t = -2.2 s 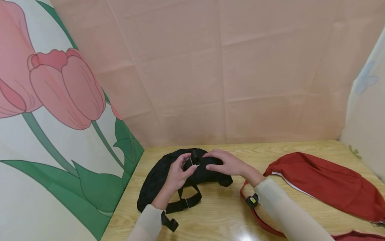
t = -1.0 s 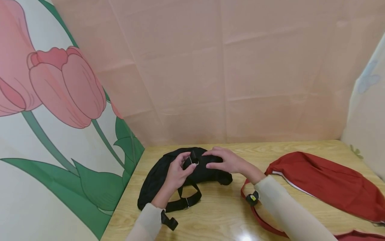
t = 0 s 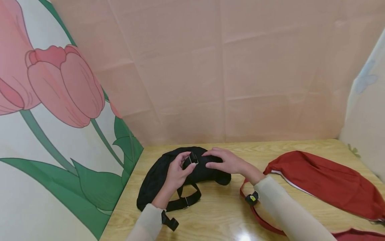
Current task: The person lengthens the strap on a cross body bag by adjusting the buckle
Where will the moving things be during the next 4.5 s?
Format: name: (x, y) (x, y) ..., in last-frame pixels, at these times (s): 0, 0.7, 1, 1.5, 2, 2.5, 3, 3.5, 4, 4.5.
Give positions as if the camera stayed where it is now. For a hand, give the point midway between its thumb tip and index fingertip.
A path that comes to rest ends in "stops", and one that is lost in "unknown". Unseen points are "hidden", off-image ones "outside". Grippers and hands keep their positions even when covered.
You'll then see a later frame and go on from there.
black crossbody bag: (167, 165) (167, 164) (167, 164) (167, 164) (168, 164) (170, 165) (174, 165) stops
left hand: (201, 159) (200, 158) (200, 159) (200, 159) (202, 161) (205, 165) (210, 171) (212, 178) (217, 192) (222, 201)
right hand: (211, 162) (213, 161) (214, 160) (216, 160) (217, 161) (221, 162) (225, 168) (230, 175) (236, 181) (234, 188)

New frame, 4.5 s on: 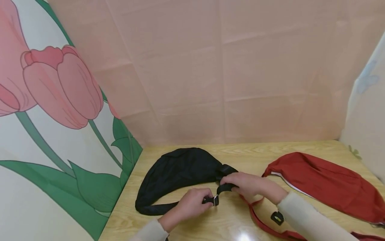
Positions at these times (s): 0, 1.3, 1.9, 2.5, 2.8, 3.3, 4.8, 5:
black crossbody bag: (175, 168) (175, 169) (177, 168) (173, 165) (168, 163) (161, 162) (154, 168) (154, 168)
left hand: (220, 203) (220, 219) (193, 172) (181, 172) (176, 170) (168, 169) (194, 163) (215, 168)
right hand: (233, 190) (224, 223) (221, 225) (225, 229) (231, 232) outside (257, 218) (269, 218)

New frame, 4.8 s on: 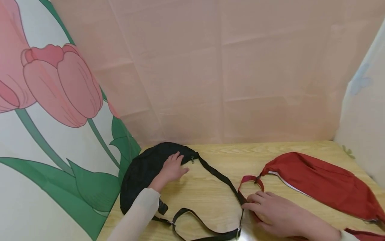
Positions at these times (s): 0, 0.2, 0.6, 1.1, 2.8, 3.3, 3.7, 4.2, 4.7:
red crossbody bag: (321, 181) (321, 181) (321, 181) (321, 181) hidden (324, 181) (319, 178) (305, 171) (295, 168)
left hand: (193, 162) (214, 167) (242, 181) (276, 207) unknown
right hand: (255, 215) (267, 215) (285, 219) (306, 220) unknown

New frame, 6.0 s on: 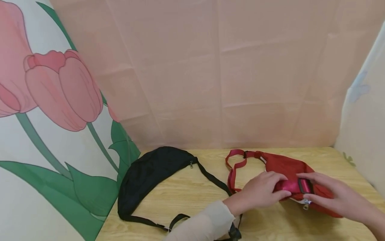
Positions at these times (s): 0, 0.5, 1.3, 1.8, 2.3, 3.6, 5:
left hand: (297, 188) (298, 188) (297, 190) (298, 192) (297, 194) (303, 191) (303, 194)

